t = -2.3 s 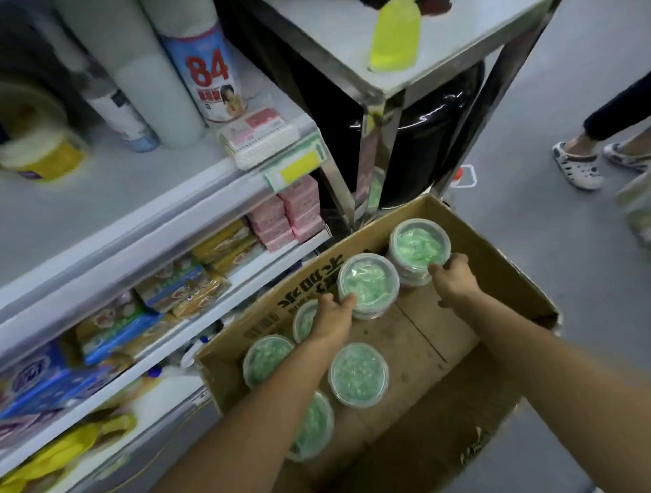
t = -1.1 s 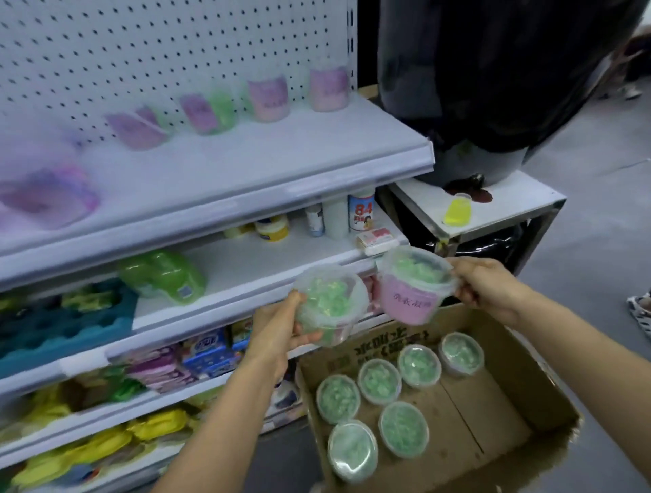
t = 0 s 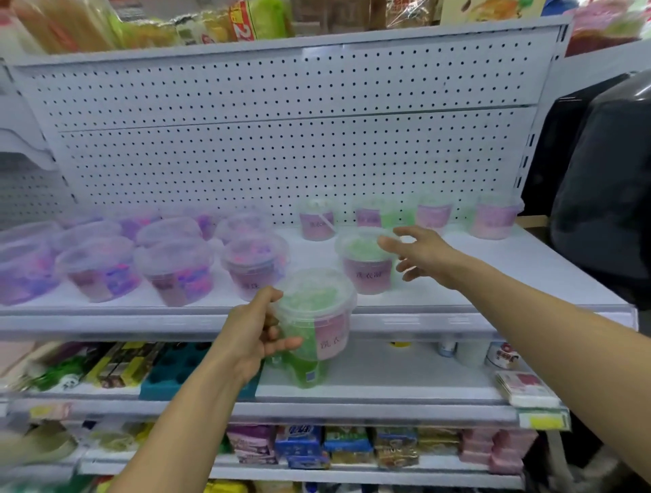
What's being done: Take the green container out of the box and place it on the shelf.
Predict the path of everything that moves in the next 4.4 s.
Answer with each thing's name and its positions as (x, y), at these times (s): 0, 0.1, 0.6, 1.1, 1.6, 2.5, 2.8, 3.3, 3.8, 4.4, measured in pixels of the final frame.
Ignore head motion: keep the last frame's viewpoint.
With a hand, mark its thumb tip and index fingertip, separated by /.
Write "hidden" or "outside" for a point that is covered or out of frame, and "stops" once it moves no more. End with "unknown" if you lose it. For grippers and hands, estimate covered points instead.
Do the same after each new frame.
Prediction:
green pod tub with pink label: (367, 260) (350, 256) (322, 243) (325, 242) (320, 242) (314, 241) stops
green pod tub with pink label: (316, 313) (310, 311) (310, 305) (398, 247) (394, 248) (382, 237) stops
left hand: (284, 292)/(284, 299) (279, 291)/(281, 298) (278, 283)/(280, 292) (329, 246)/(328, 227) (322, 251)/(329, 228) (431, 376)/(416, 335) outside/(473, 487) outside outside (427, 483)/outside
right hand: (379, 241)/(392, 234) (353, 256)/(372, 231) (337, 225)/(348, 223) (435, 231)/(414, 220) (394, 243)/(405, 227) (488, 362)/(487, 336) outside outside outside outside

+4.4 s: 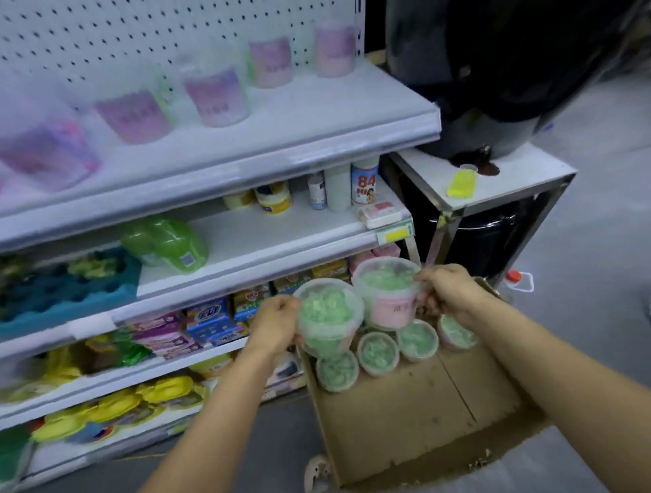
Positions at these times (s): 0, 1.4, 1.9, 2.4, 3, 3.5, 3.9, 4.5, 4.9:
green pod tub with pink label: (389, 292) (242, 14) (281, 54) (287, 59) (291, 67) stops
green pod tub with pink label: (329, 316) (241, 87) (366, 68) (357, 59) stops
green pod tub with pink label: (377, 353) (377, 353) (377, 353) (377, 353) (377, 353) (377, 353) (377, 350) (391, 350) (379, 298)
green pod tub with pink label: (337, 370) (337, 370) (337, 370) (337, 370) (337, 370) (337, 370) (340, 368) (349, 366) (321, 333)
left hand: (293, 299)/(305, 308) (207, 76)/(210, 84) (285, 62)/(286, 45) (292, 72)/(294, 41) (359, 162)/(341, 126) (367, 346)/(347, 319) (343, 368)/(325, 350) (333, 343)/(333, 348) (291, 316)/(300, 325)
right hand: (416, 277)/(417, 285) (248, 62)/(239, 9) (360, 69)/(372, 42) (358, 58)/(363, 39) (398, 152)/(407, 124) (402, 345)/(407, 321) (386, 360)/(390, 362) (408, 352)/(407, 354) (406, 295)/(402, 297)

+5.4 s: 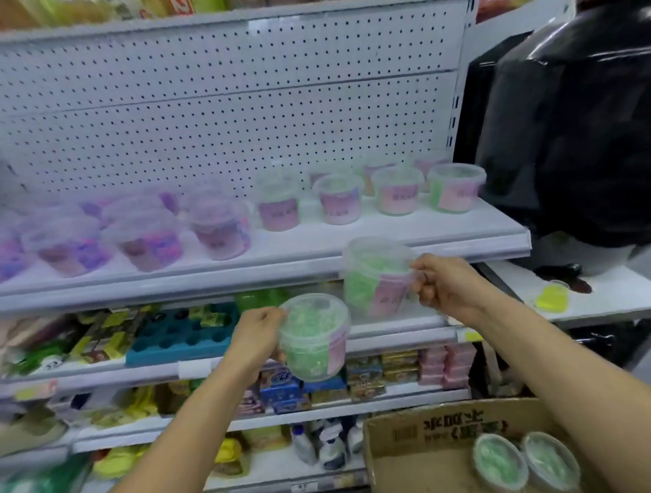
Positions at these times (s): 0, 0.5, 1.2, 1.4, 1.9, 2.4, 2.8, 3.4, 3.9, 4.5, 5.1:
green pod tub with pink label: (377, 276) (306, 213) (298, 206) (305, 223) (310, 218) (302, 220) stops
green pod tub with pink label: (314, 335) (263, 287) (314, 253) (354, 227) (380, 210) stops
green pod tub with pink label: (550, 461) (550, 461) (550, 461) (550, 461) (550, 461) (550, 461) (550, 461) (550, 461) (546, 462) (510, 383) (482, 227)
green pod tub with pink label: (499, 462) (499, 462) (499, 462) (499, 462) (499, 462) (499, 462) (499, 462) (499, 462) (496, 457) (454, 387) (427, 285)
left hand: (282, 313)/(291, 330) (230, 261)/(239, 267) (290, 224)/(294, 239) (301, 190)/(303, 203) (317, 214)/(316, 204) (346, 221)/(337, 207) (479, 353)/(472, 342) (488, 461)/(481, 473) (484, 451)/(485, 460) (435, 381)/(432, 390) (399, 271)/(395, 283)
right hand: (410, 265)/(413, 272) (325, 206)/(325, 207) (338, 215)/(329, 203) (391, 201)/(374, 187) (406, 200)/(404, 190) (421, 201)/(418, 191) (538, 328)/(526, 321) (570, 483)/outside (564, 468)/(570, 470) (541, 380)/(524, 372) (521, 206)/(494, 200)

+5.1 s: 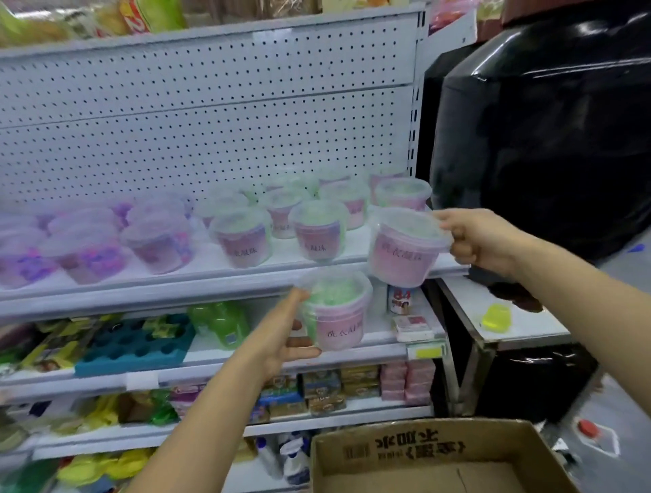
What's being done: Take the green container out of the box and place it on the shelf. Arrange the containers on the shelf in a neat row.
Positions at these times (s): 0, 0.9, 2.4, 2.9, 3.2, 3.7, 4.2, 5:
green pod tub with pink label: (407, 246) (383, 224) (380, 224) (378, 225) (376, 226) (376, 226) (376, 226) hidden
green pod tub with pink label: (335, 307) (321, 265) (439, 213) (439, 213) (434, 214) (415, 202) hidden hidden
left hand: (311, 292)/(312, 303) (294, 253)/(299, 265) (376, 222)/(373, 212) (380, 233)/(374, 209) (365, 246)/(360, 207) (312, 242)/(310, 203) (71, 248)/(76, 220) outside
right hand: (440, 227)/(417, 219) (418, 207)/(406, 198) (434, 220)/(438, 198) (442, 221)/(442, 208) (441, 225)/(440, 214) (352, 223)/(359, 188) (126, 218)/(133, 185) (35, 191)/(42, 185)

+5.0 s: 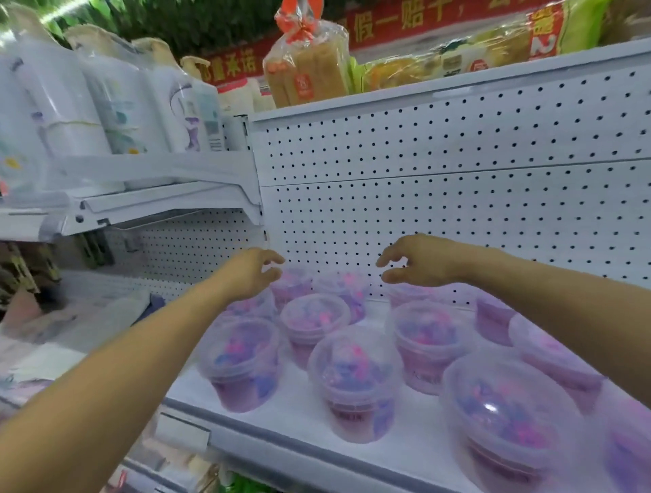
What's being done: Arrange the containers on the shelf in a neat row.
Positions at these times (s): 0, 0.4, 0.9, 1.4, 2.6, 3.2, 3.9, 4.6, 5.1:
purple pod tub with pink label: (315, 325) (315, 325) (315, 325) (315, 325) (315, 325) (306, 325) (303, 317) (309, 321) (312, 321)
purple pod tub with pink label: (431, 343) (431, 343) (431, 343) (431, 343) (431, 343) (431, 343) (431, 343) (414, 324) (387, 317)
purple pod tub with pink label: (290, 286) (288, 285) (286, 283) (279, 277) stops
purple pod tub with pink label: (343, 291) (330, 283) (325, 281) (337, 282) (338, 282) (334, 278) stops
purple pod tub with pink label: (412, 295) (412, 295) (412, 295) (392, 297) (385, 286) stops
purple pod tub with pink label: (498, 315) (498, 315) (498, 315) hidden (450, 291) stops
left hand: (279, 271)/(282, 262) (287, 278)/(288, 265) (289, 282)/(293, 268) (331, 288)/(339, 275) (331, 282)/(336, 273) (229, 319)/(247, 299) (247, 311)/(260, 293) (298, 322)/(310, 310) (304, 321)/(313, 312)
right hand: (381, 275)/(376, 264) (334, 287)/(343, 276) (332, 284)/(337, 274) (383, 294)/(393, 278) (452, 289)/(446, 286) (294, 333)/(302, 306) (291, 322)/(305, 300) (405, 342)/(405, 321) (381, 330)/(382, 310)

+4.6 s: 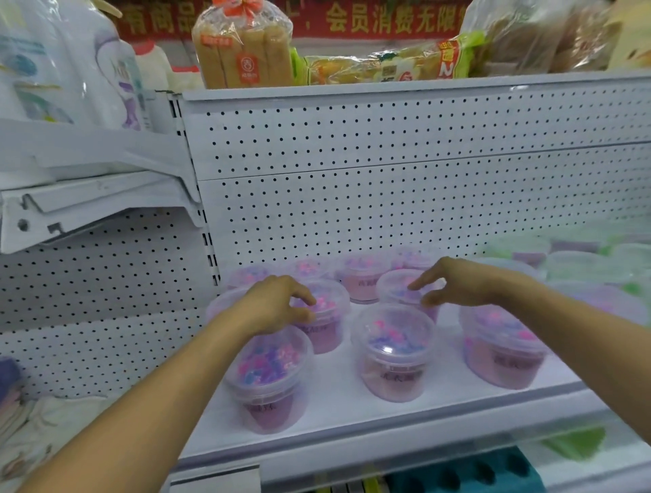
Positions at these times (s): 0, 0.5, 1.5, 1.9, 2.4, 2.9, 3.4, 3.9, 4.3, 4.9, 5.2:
purple pod tub with pink label: (600, 310) (600, 310) (600, 310) (600, 310) (600, 310) (600, 310) (600, 310) (600, 310) (600, 310) (600, 310) (600, 326)
purple pod tub with pink label: (506, 344) (506, 344) (506, 344) (506, 344) (506, 344) (506, 344) (506, 344) (511, 346) (454, 357) (435, 359) (440, 362)
purple pod tub with pink label: (394, 350) (394, 350) (394, 350) (394, 350) (374, 365) (325, 371) (324, 373) (340, 378) (344, 375) (351, 386) (342, 371)
purple pod tub with pink label: (269, 376) (269, 376) (269, 376) (269, 376) (272, 377) (235, 384) (237, 380) (218, 376) stops
purple pod tub with pink label: (407, 292) (382, 292) (393, 292) (394, 293) (388, 295) stops
purple pod tub with pink label: (506, 274) (506, 274) (450, 292) stops
left hand: (315, 316)/(316, 303) (321, 313)/(321, 303) (394, 305)/(393, 296) (383, 296)/(381, 286) (279, 385)/(274, 359) (244, 393)/(232, 362) (251, 393)/(233, 325) (379, 380)/(351, 338) (360, 361)/(349, 342) (396, 351)/(376, 322) (450, 356)/(428, 331)
right hand: (423, 304)/(409, 289) (397, 300)/(384, 285) (473, 288)/(456, 288) (465, 295)/(447, 283) (385, 385)/(362, 339) (326, 387)/(314, 342) (330, 390)/(312, 342) (503, 345)/(472, 295) (473, 376)/(443, 331) (471, 367)/(448, 301) (584, 330)/(571, 296)

